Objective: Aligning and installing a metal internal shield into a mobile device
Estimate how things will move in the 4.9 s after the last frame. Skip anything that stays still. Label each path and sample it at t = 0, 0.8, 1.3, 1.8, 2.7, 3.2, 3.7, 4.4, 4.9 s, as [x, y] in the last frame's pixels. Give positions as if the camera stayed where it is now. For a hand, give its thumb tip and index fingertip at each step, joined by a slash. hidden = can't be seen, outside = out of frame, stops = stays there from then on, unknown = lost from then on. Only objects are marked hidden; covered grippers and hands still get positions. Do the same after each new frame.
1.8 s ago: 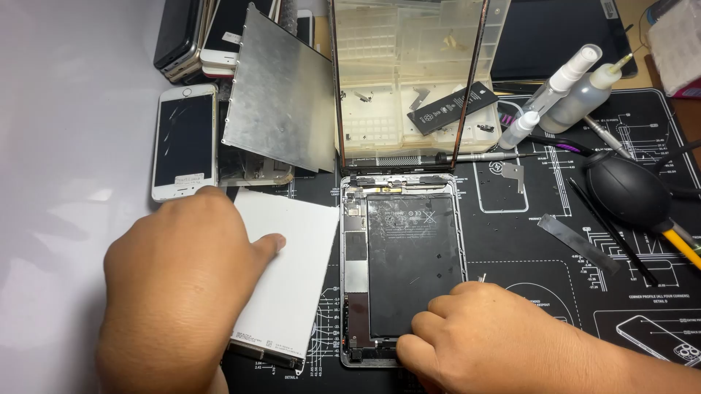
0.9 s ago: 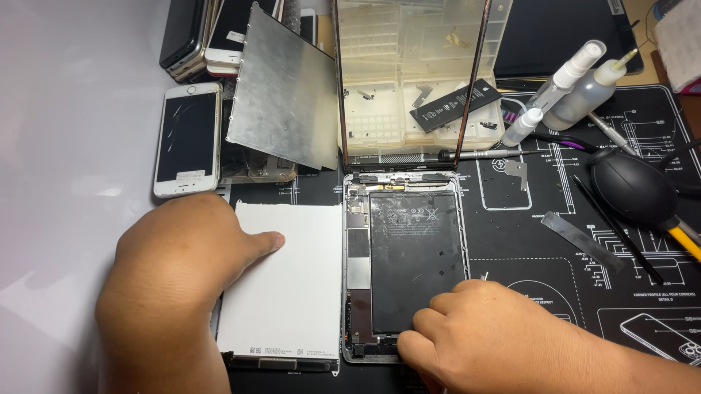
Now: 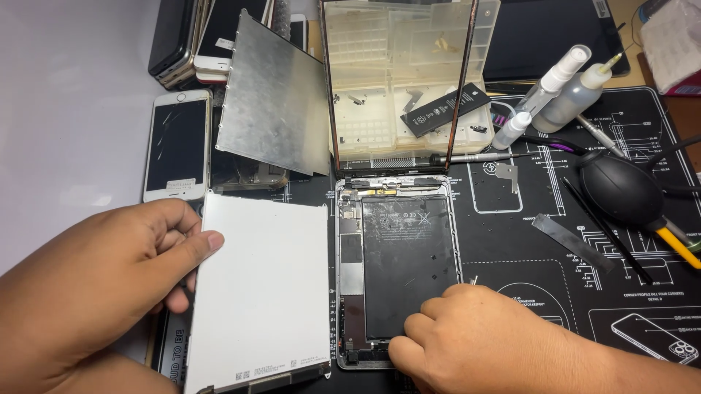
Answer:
white-backed LCD panel: [263, 290] [299, 183] [418, 152] [414, 168] [408, 142] [407, 139] [409, 151] [409, 143] [409, 137]
red-capped precision screwdriver: hidden [485, 308] [543, 256] [509, 239] [462, 298] [390, 268] [388, 262] stops
left hand: [213, 234]/[184, 276] [235, 158]/[226, 184] [341, 149]/[313, 177] [353, 174]/[356, 167] [342, 191]/[335, 195] [330, 182]/[329, 188] [334, 182]/[321, 189] [330, 184]/[339, 189] [339, 182]/[343, 181]
right hand: [412, 354]/[435, 354] [423, 275]/[454, 195] [472, 219]/[550, 115] [464, 201]/[507, 244] [450, 239]/[426, 211] [405, 250]/[352, 206] [398, 235]/[352, 208] [401, 243]/[351, 209] [396, 248]/[353, 208]

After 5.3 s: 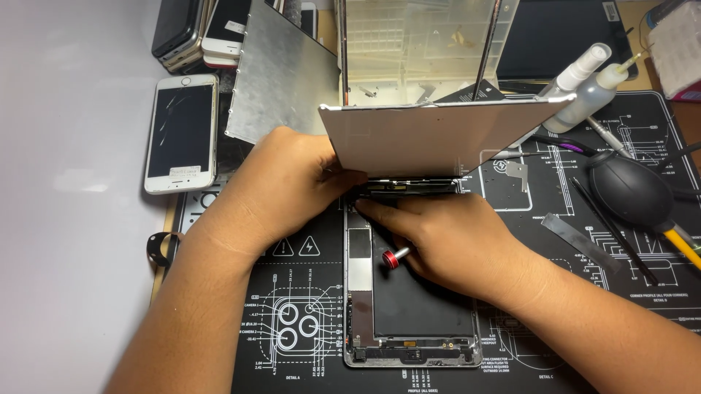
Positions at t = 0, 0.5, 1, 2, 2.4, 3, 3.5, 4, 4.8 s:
white-backed LCD panel: [430, 138] [426, 125] [430, 125] [432, 121] [434, 125] [433, 120] stops

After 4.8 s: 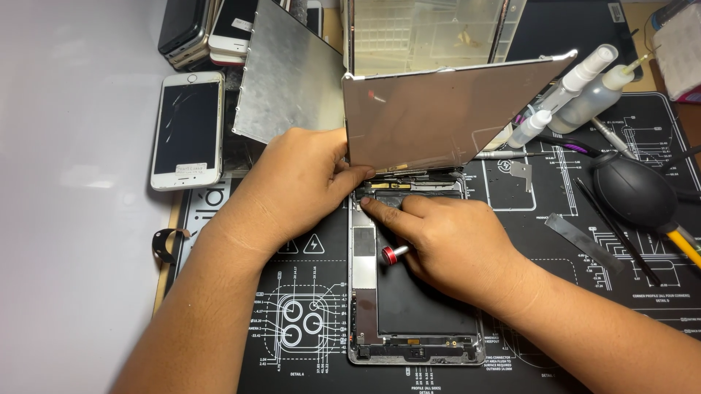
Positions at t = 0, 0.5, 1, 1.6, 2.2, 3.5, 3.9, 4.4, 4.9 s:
red-capped precision screwdriver: [393, 254] [395, 255] [393, 255] [392, 254] [391, 256] [401, 256] [424, 325] [385, 249] [388, 249]
right hand: [405, 241]/[369, 203] [406, 241]/[369, 201] [409, 239]/[367, 203] [411, 240]/[370, 205] [408, 241]/[371, 205] [416, 244]/[374, 197] [472, 313]/[424, 244] [404, 223]/[369, 194] [416, 228]/[373, 194]

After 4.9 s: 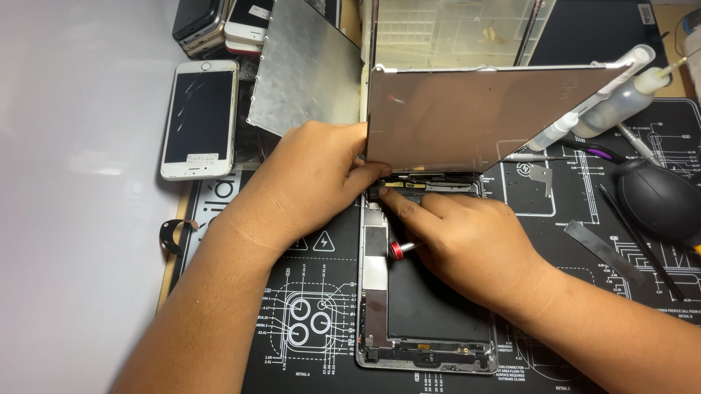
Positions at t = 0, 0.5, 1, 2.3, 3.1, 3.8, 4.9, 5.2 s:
red-capped precision screwdriver: [401, 250] [401, 251] [399, 254] [392, 254] [393, 253] [385, 253] [383, 255] [389, 253]

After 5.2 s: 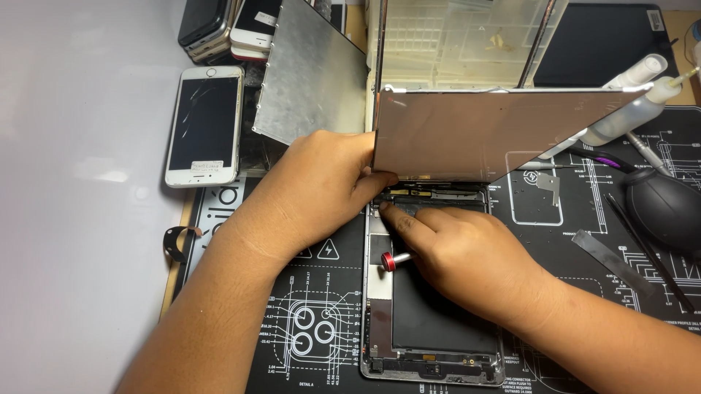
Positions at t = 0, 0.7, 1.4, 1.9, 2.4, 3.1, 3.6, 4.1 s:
white-backed LCD panel: [478, 136] [481, 133] [479, 135] [477, 136] [479, 136] [476, 136] [475, 130] [462, 107]
left hand: [387, 177]/[380, 172] [387, 177]/[384, 171] [386, 177]/[379, 173] [386, 177]/[382, 170] [386, 175]/[379, 171] [386, 176]/[381, 172] [391, 173]/[374, 170] [391, 172]/[368, 147]

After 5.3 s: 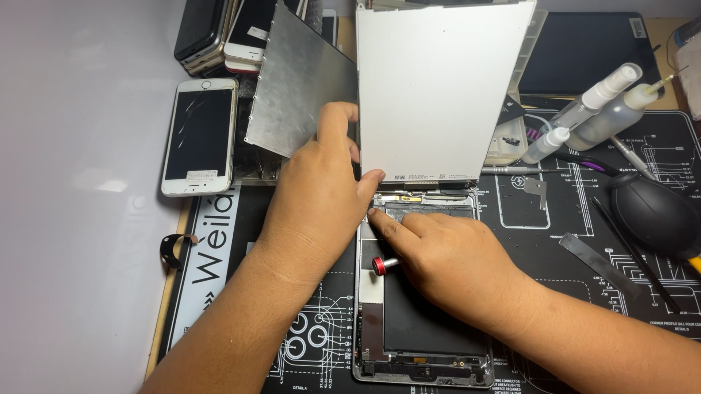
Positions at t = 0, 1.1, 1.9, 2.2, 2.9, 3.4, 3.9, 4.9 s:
silver metal shield plate: [300, 91] [300, 91] [305, 95] [304, 94] [248, 42] [289, 54] [430, 88] [284, 162]
red-capped precision screwdriver: [383, 265] [385, 265] [385, 267] [385, 268] [385, 268] [417, 266] [551, 248] [564, 292]
left hand: [380, 182]/[355, 125] [355, 146]/[334, 124] [282, 132]/[247, 118] [264, 121]/[243, 108] [178, 89]/[148, 72] [208, 74]/[191, 59] [301, 126]/[302, 101] [370, 170]/[414, 181]
right hand: [414, 250]/[377, 214] [415, 249]/[380, 209] [418, 254]/[377, 215] [416, 254]/[375, 208] [412, 253]/[377, 217] [430, 249]/[397, 200] [531, 193]/[480, 167] [520, 229]/[489, 219]

